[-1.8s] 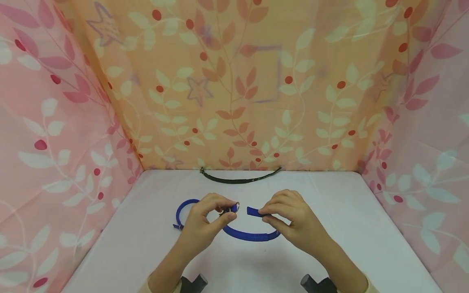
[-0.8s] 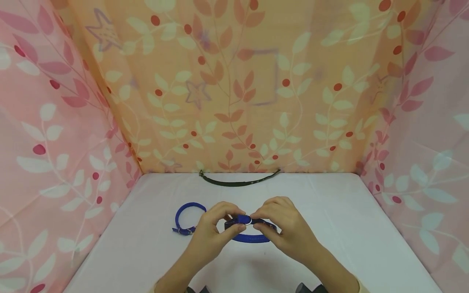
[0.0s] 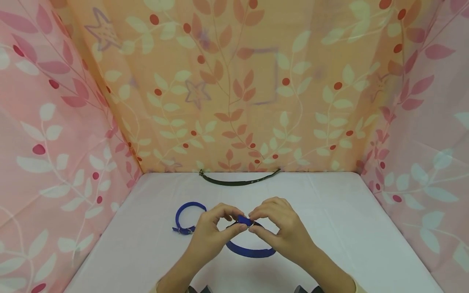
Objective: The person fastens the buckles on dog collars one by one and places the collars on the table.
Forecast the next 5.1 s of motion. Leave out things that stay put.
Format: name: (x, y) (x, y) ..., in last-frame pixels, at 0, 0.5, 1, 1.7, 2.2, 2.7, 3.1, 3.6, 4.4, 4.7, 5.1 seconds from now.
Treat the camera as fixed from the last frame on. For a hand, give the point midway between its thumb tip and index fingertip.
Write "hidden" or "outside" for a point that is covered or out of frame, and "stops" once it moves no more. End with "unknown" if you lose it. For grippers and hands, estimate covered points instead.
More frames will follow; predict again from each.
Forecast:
blue dog collar: (251, 252) (248, 244) (245, 236) (253, 247) (250, 245) (246, 245) (248, 239) (245, 246) (244, 250) (252, 249) (253, 243)
left hand: (244, 223) (241, 220) (230, 210) (247, 221) stops
right hand: (248, 226) (253, 223) (252, 222) (253, 219) (253, 218) (251, 214) (251, 215) (255, 217) (257, 224) (254, 224) (254, 222)

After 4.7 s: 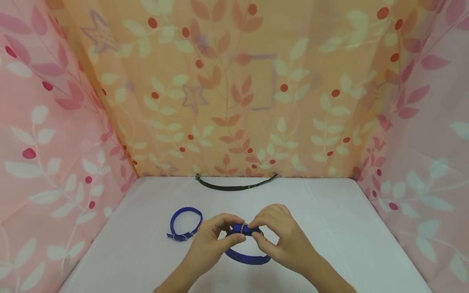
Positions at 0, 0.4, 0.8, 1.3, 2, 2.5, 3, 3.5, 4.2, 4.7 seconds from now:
blue dog collar: (248, 260) (250, 253) (246, 250) (246, 248) (246, 245) (244, 249) (249, 248) (247, 255) (249, 248) (249, 250)
left hand: (244, 232) (242, 230) (240, 229) (237, 226) (228, 219) (217, 211) (240, 226) (241, 228) (246, 232) (248, 233)
right hand: (251, 233) (250, 232) (248, 231) (249, 230) (251, 228) (251, 227) (257, 221) (253, 225) stops

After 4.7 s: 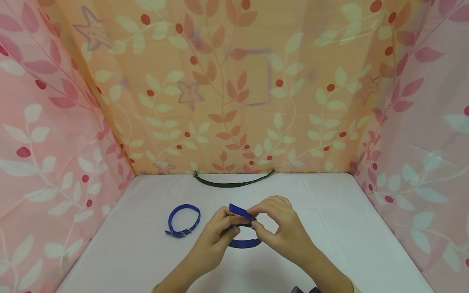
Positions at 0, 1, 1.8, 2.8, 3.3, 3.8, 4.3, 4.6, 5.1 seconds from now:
blue dog collar: (245, 243) (242, 251) (235, 249) (239, 247) (239, 241) (237, 229) (239, 225) (240, 223) (238, 211)
left hand: (244, 227) (242, 226) (237, 224) (239, 226) (237, 223) (225, 217) (221, 214) stops

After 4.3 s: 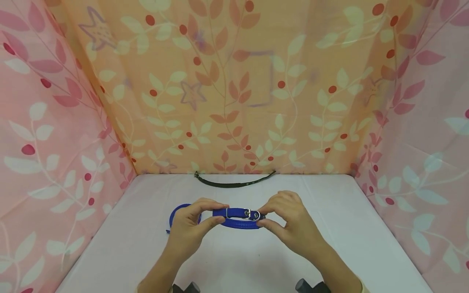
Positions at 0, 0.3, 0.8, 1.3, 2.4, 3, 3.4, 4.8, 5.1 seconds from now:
blue dog collar: (240, 224) (241, 222) (240, 211) (245, 199) (246, 188) (244, 186) (243, 184) (240, 188) (239, 190)
left hand: (223, 213) (221, 213) (221, 211) (223, 206) (224, 212) (223, 208) stops
right hand: (257, 221) (258, 219) (259, 216) (262, 217) (263, 212) (264, 207) (263, 204) (252, 203) (252, 205)

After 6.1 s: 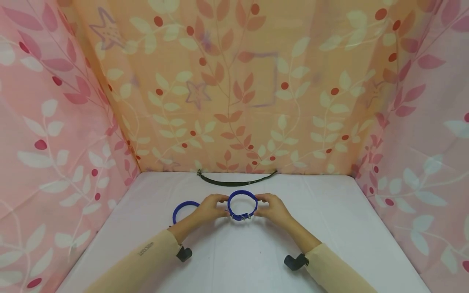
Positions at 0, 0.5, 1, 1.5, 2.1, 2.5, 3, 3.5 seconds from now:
left hand: (229, 207) (230, 210) (230, 212) (230, 213) (228, 214) (224, 207) (212, 192) (195, 187)
right hand: (253, 205) (253, 208) (253, 212) (253, 212) (253, 211) (256, 206) (266, 191) (270, 184)

